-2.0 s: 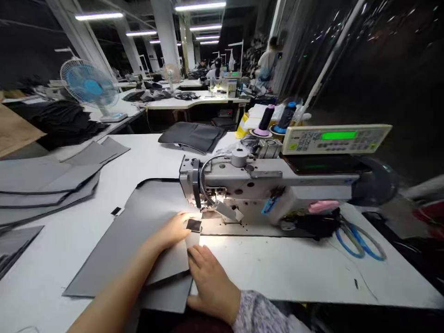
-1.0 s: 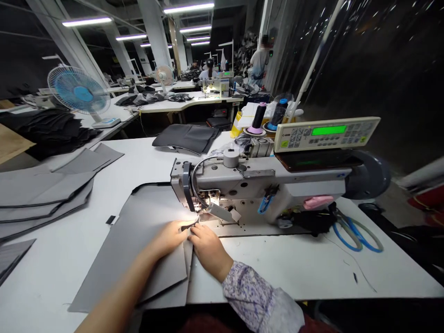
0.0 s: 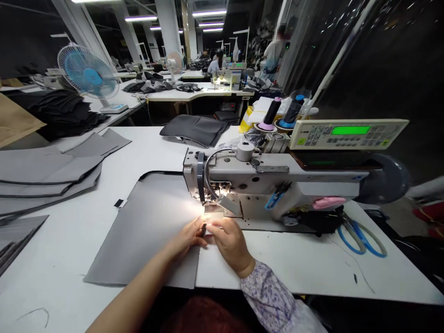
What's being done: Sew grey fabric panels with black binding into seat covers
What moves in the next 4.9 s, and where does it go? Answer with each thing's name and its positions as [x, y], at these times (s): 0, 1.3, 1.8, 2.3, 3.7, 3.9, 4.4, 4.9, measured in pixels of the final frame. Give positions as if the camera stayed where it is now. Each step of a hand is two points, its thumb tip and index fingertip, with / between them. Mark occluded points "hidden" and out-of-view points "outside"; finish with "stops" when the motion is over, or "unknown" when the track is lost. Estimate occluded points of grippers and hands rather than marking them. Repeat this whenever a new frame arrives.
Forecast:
grey and black seat cover panel: [149, 229] [147, 230] [150, 225] [154, 219] [164, 190] [164, 186] [166, 180] [164, 179]
left hand: [204, 217]/[212, 222] [194, 212]/[202, 212] [194, 208]/[201, 208] [199, 204]/[203, 206] [161, 201]/[161, 194] [162, 197]/[163, 190] [165, 190]/[165, 184] [172, 196]/[173, 191]
right hand: [214, 228]/[208, 227] [205, 227]/[200, 222] [201, 229]/[197, 223] [193, 265]/[188, 253] [208, 231]/[200, 221] [209, 222]/[198, 216] [210, 220]/[202, 213] [212, 231]/[203, 221]

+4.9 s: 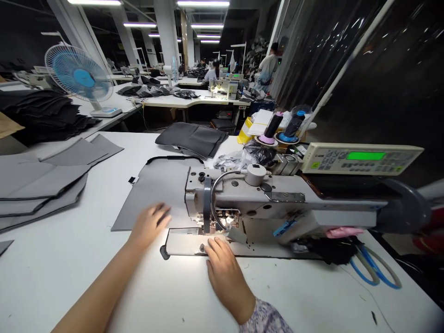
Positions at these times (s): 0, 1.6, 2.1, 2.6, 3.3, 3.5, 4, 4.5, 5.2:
grey and black seat cover panel: [158, 192] [130, 296] [133, 292] [97, 331] outside outside outside outside outside
blue-handled scissors: [370, 263] [370, 263] [359, 259] [340, 290] outside outside [189, 331] [193, 323] [194, 313]
right hand: [214, 260]/[203, 248] [294, 271]/[288, 263] [362, 262]/[366, 259] [313, 297]/[316, 268] outside outside outside/[175, 327] outside outside/[189, 328]

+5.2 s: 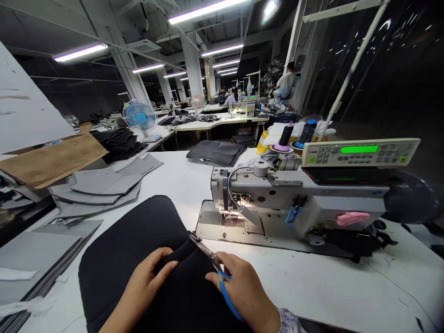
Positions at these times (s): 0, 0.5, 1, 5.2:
grey and black seat cover panel: [151, 273] [169, 269] [171, 264] [215, 149]
blue-handled scissors: [219, 268] [230, 270] [202, 264] hidden
left hand: [174, 262]/[173, 258] [125, 244]/[127, 236] [105, 254]/[117, 257] [132, 189]/[132, 184]
right hand: [210, 278]/[215, 271] [224, 277]/[229, 259] [209, 267]/[205, 252] unknown

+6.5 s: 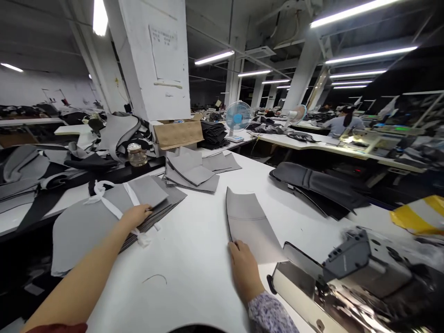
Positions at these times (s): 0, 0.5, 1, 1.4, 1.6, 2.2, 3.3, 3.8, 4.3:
small grey fabric panel: [251, 227] [275, 259] [304, 309] [301, 310] [308, 313] hidden hidden hidden hidden
large grey fabric panel: [104, 217] [211, 290] [240, 301] [244, 303] [256, 310] [269, 332] [279, 328] [271, 316] [275, 319]
left hand: [149, 212]/[151, 210] [252, 281]/[259, 267] [290, 304]/[289, 276] [311, 284]/[308, 285] [312, 288]/[306, 291] [308, 297]/[294, 285] unknown
right hand: [236, 251]/[228, 247] [265, 288]/[258, 281] outside outside outside outside outside outside outside

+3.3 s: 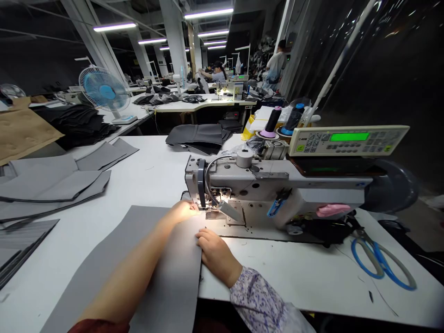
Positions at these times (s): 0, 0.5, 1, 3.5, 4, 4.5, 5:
large grey fabric panel: [135, 273] [137, 269] [138, 268] [157, 229] [153, 229] stops
right hand: [206, 247]/[195, 248] [206, 245]/[201, 247] [203, 264]/[200, 267] [203, 286]/[201, 274] [212, 237]/[209, 231] [247, 208]/[244, 200] [208, 238]/[201, 230]

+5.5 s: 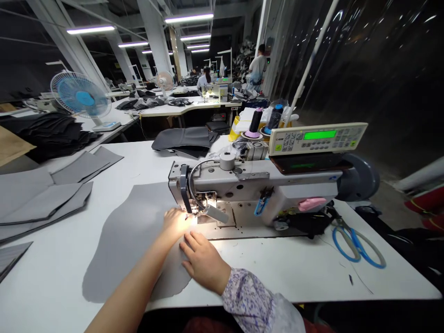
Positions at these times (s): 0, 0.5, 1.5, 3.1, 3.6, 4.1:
large grey fabric panel: [139, 242] [140, 238] [148, 213] hidden hidden [168, 225]
left hand: [190, 215]/[189, 217] [190, 213]/[190, 211] [172, 225]/[176, 219] unknown
right hand: [181, 265]/[181, 243] [163, 274]/[174, 239] [173, 267]/[177, 244] outside outside [313, 320]/[301, 307]

